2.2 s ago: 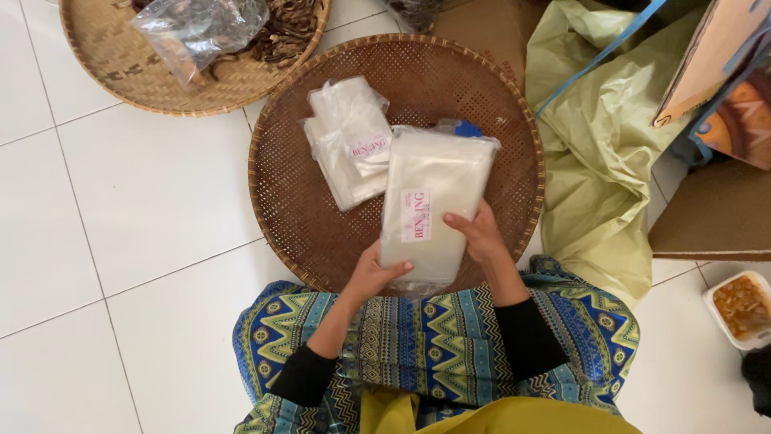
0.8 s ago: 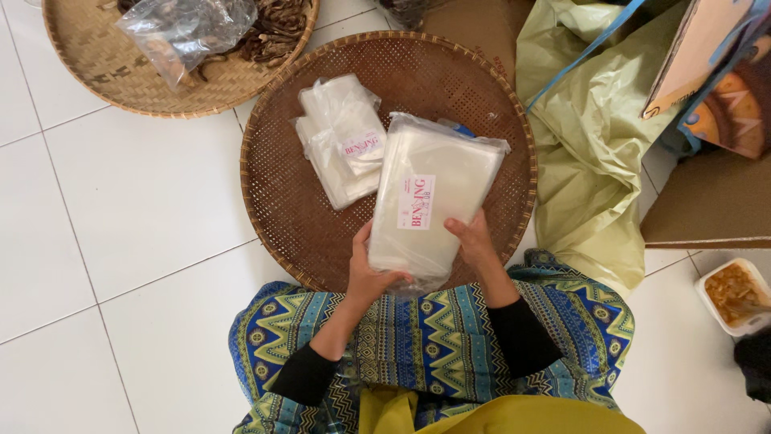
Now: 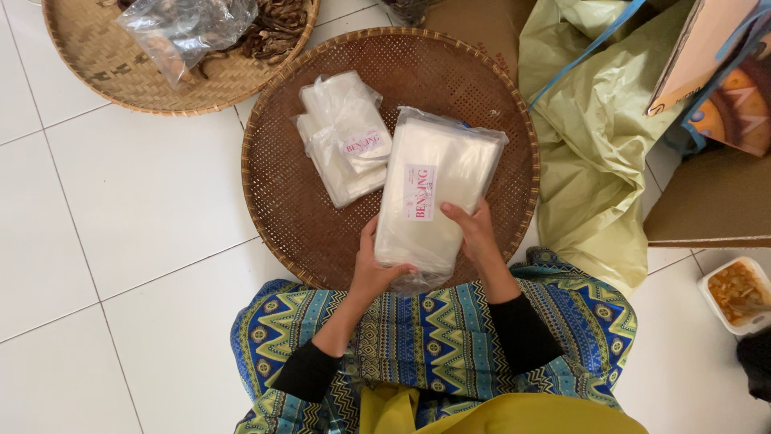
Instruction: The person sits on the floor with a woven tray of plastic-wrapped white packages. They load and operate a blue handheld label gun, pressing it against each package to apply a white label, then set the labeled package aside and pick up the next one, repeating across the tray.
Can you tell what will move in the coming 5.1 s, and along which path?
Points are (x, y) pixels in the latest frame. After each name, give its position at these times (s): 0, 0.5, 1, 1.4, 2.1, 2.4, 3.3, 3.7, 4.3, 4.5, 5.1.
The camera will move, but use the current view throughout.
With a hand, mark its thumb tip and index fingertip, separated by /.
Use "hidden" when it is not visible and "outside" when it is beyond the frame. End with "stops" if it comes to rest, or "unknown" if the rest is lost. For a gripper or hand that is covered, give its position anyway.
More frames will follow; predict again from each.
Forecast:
stack of clear plastic bags: (436, 197) (436, 196) (444, 201) (419, 206) (390, 230) (441, 178) (447, 176) (445, 175) (403, 189) (395, 196) (424, 189)
large clear plastic wrapper: (437, 198) (437, 198) (445, 205) (420, 206) (391, 227) (449, 176) (459, 168) (456, 169) (415, 182) (401, 192) (443, 170)
small white card with pink print: (419, 193) (419, 192) (430, 186) (404, 215) (418, 198) (425, 189) (450, 168) (453, 164) (410, 174) (401, 186) (419, 193)
left hand: (417, 268)/(380, 216) (417, 268)/(378, 216) (406, 243)/(404, 221) (402, 249)/(386, 224) (369, 230)/(366, 216) (355, 213)/(358, 202) (380, 235)/(387, 227) (390, 241)/(392, 224) (352, 225)/(354, 209) (339, 225)/(343, 206) (381, 225)/(379, 203)
right hand: (445, 206)/(446, 188) (444, 205)/(445, 188) (455, 195)/(455, 183) (428, 221)/(429, 200) (404, 235)/(406, 209) (454, 198)/(461, 181) (478, 185)/(470, 169) (478, 183)/(471, 165) (458, 186)/(448, 177) (483, 173)/(469, 165) (524, 159)/(520, 152)

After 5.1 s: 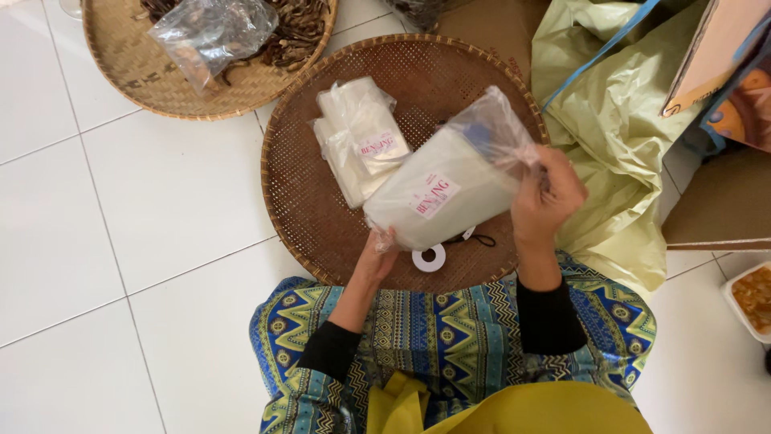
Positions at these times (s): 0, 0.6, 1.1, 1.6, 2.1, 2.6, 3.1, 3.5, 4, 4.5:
stack of clear plastic bags: (436, 190) (393, 198) (398, 219) (399, 229) stops
large clear plastic wrapper: (455, 172) (602, 152) (532, 168) (636, 130) (608, 167) stops
small white card with pink print: (431, 195) (390, 165) (383, 198) (378, 211) (327, 163) (311, 139) stops
blue label gun: (477, 137) (477, 137) (477, 137) (477, 137) (477, 137) (477, 137) (477, 137) (477, 137) (453, 157) (454, 152)
left hand: (394, 227)/(392, 206) (361, 208)/(366, 198) (378, 236)/(366, 234) (375, 212)/(365, 207) (340, 180)/(324, 164) (373, 210)/(365, 209) (378, 189)/(382, 182) (381, 190)/(385, 186) (371, 187)/(375, 184) (372, 186)/(375, 184)
right hand: (536, 160)/(532, 153) (751, 100)/(726, 102) (619, 152)/(642, 134) (708, 181)/(727, 180) (601, 149)/(601, 136) (420, 212)/(444, 193) (430, 183)/(423, 182) (438, 178)/(432, 176) (450, 198)/(463, 195) (470, 189)/(478, 180)

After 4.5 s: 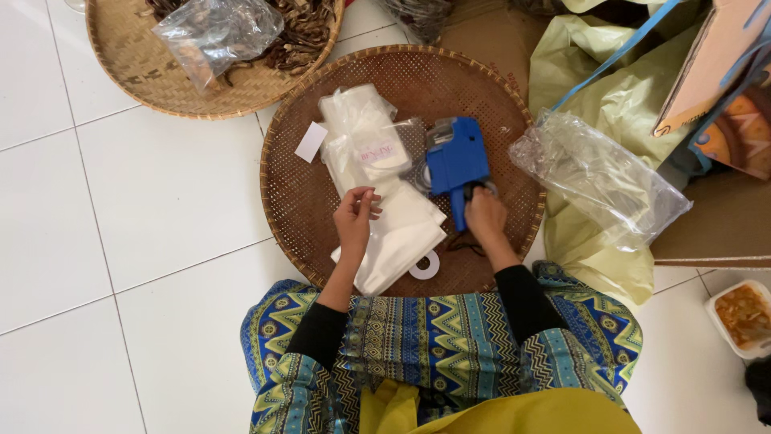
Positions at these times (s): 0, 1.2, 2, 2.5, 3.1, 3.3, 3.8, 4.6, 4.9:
blue label gun: (457, 160) (438, 187) (518, 123) (526, 177) (467, 212) (460, 215) (467, 214) (531, 162) (481, 188)
small clear plastic bag: (388, 157) (340, 199) (380, 161) (391, 191) (403, 189) (410, 185) (394, 178) (430, 142) (430, 142)
left hand: (369, 192)/(372, 189) (331, 197)/(331, 168) (364, 198)/(370, 179) (382, 203)/(382, 202) (384, 200)/(394, 190) (387, 201)/(398, 189) (377, 194)/(386, 183) (414, 205)/(393, 187) (382, 220)/(366, 210)
right hand: (465, 198)/(473, 190) (484, 191)/(465, 175) (494, 202)/(477, 164) (505, 212)/(506, 201) (490, 245)/(488, 226) (489, 245)/(491, 231) (499, 242)/(503, 227) (528, 207)/(541, 180) (504, 225)/(509, 199)

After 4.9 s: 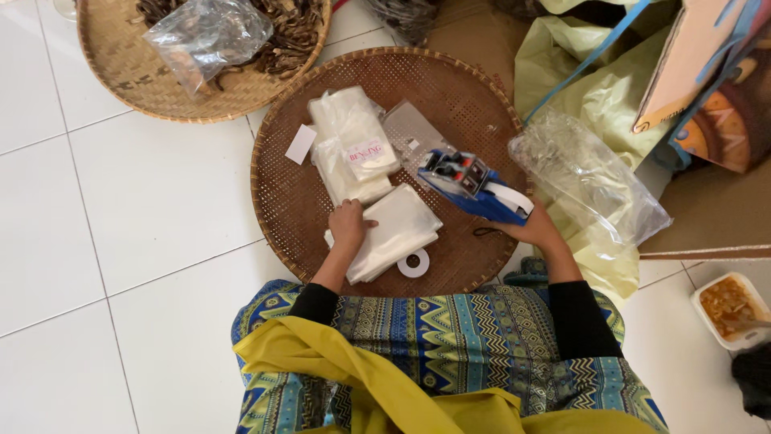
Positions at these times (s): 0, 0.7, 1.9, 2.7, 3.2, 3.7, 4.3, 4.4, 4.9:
blue label gun: (472, 188) (453, 210) (506, 169) (464, 200) (458, 208) (505, 177) (494, 183) (488, 188) (468, 209)
small clear plastic bag: hidden (387, 215) (428, 140) (428, 140) (428, 140) hidden hidden hidden hidden
small clear plastic bag: hidden hidden hidden (378, 183) (387, 182) (439, 145) stops
small clear plastic bag: hidden hidden hidden hidden hidden hidden (386, 221) (385, 205) (399, 182)
left hand: (375, 221)/(359, 211) (374, 191)/(380, 192) (389, 227)/(367, 204) (362, 189)/(373, 178) (368, 176)/(385, 173) (388, 219)/(362, 202) (363, 209)/(368, 200) (365, 197)/(372, 177) (381, 191)/(398, 181)
right hand: (496, 224)/(500, 199) (484, 238)/(487, 223) (519, 213)/(526, 189) (489, 232)/(492, 215) (498, 230)/(495, 214) (527, 218)/(535, 202) (517, 222)/(527, 213) (513, 225)/(521, 212) (497, 238)/(496, 217)

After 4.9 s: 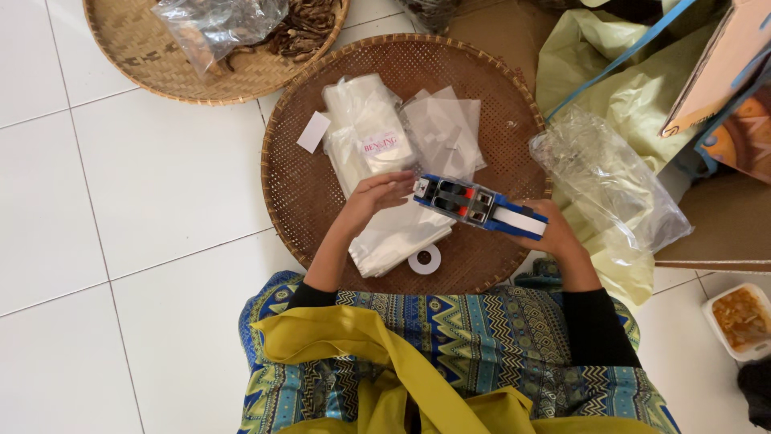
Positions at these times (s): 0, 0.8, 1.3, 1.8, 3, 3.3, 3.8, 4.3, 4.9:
blue label gun: (478, 206) (541, 169) (519, 174) (509, 178) (496, 187) (503, 188) (489, 211) (472, 218) (511, 172)
small clear plastic bag: (410, 175) (449, 143) (449, 143) (449, 143) (449, 143) (449, 143) (449, 143) (449, 143) hidden
small clear plastic bag: hidden hidden hidden hidden (388, 250) (407, 220) (394, 200) (402, 194) (449, 144)
left hand: (391, 184)/(409, 173) (413, 161)/(397, 145) (403, 365)/(424, 336) (306, 402)/(312, 397) (375, 225)/(374, 220) (396, 212)/(393, 203) (384, 192)/(383, 185) (386, 196)/(398, 177) (403, 202)/(386, 186)
right hand: (507, 237)/(507, 216) (551, 215)/(560, 197) (536, 213)/(545, 199) (527, 217)/(539, 205) (520, 224)/(529, 212) (519, 223)/(526, 214) (517, 239)/(515, 219) (517, 242)/(511, 218) (529, 213)/(539, 201)

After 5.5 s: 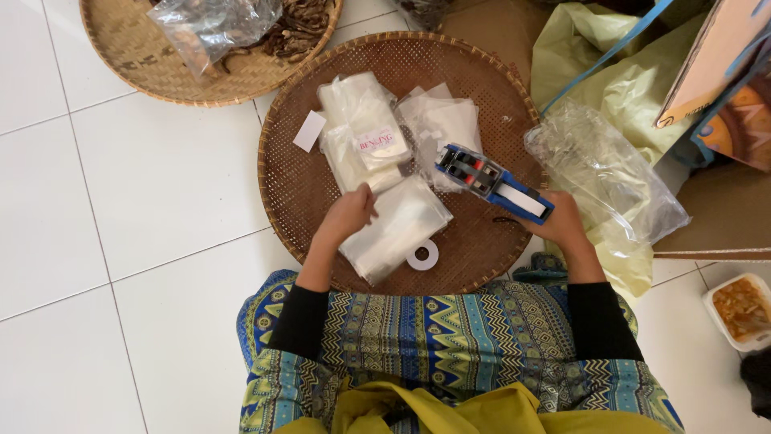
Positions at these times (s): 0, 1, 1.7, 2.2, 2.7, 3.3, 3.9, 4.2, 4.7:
blue label gun: (492, 184) (477, 203) (511, 166) (504, 177) (467, 219) (493, 190) (508, 168) (502, 170) (492, 193)
small clear plastic bag: (393, 219) (401, 178) (445, 140) (445, 140) (445, 140) (445, 140) hidden hidden hidden
small clear plastic bag: hidden hidden hidden (388, 219) (400, 192) (405, 175) (445, 142) stops
small clear plastic bag: hidden hidden hidden hidden hidden hidden hidden (389, 223) (389, 204)
left hand: (373, 198)/(369, 200) (386, 172)/(396, 170) (392, 224)/(366, 200) (369, 200)/(365, 199) (387, 179)/(399, 179) (387, 162)/(399, 164) (379, 231)/(358, 208) (368, 211)/(357, 211) (373, 183)/(373, 187)
right hand: (515, 216)/(523, 202) (517, 229)/(514, 202) (527, 206)/(539, 198) (522, 213)/(530, 201) (502, 238)/(496, 212) (520, 221)/(522, 202) (523, 208)/(533, 201) (519, 208)/(530, 201) (513, 222)/(517, 207)

